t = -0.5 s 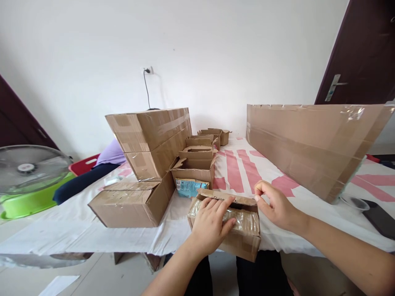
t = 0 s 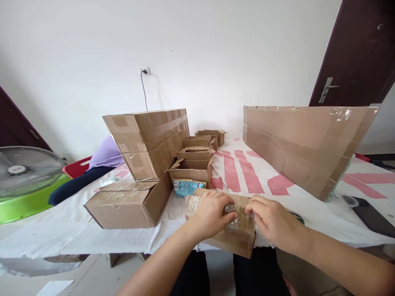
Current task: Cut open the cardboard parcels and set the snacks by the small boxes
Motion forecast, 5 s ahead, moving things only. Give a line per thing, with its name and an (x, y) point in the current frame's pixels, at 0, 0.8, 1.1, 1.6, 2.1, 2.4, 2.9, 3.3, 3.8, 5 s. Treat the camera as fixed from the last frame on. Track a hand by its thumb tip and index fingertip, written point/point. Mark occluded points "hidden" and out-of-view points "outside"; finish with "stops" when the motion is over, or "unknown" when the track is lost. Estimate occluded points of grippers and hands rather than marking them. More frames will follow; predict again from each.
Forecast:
small taped cardboard box: (222, 223) (224, 227) (224, 227) (223, 226) (221, 217) (222, 217) (221, 218) (225, 219) (221, 220) (213, 219)
left hand: (235, 214)/(233, 207) (235, 211)/(231, 213) (235, 211)/(232, 213) (235, 207)/(233, 209) (230, 239)/(230, 239) (229, 243)/(232, 236) (227, 243)/(229, 241) (208, 215)/(212, 221) (219, 223)/(225, 220) (217, 222)/(216, 216)
right hand: (258, 212)/(247, 217) (249, 212)/(244, 217) (244, 212)/(245, 213) (253, 201)/(251, 204) (311, 223)/(308, 226) (321, 240)/(312, 238) (313, 232)/(309, 237) (312, 232)/(312, 241) (298, 230)/(302, 236) (240, 234)/(235, 213)

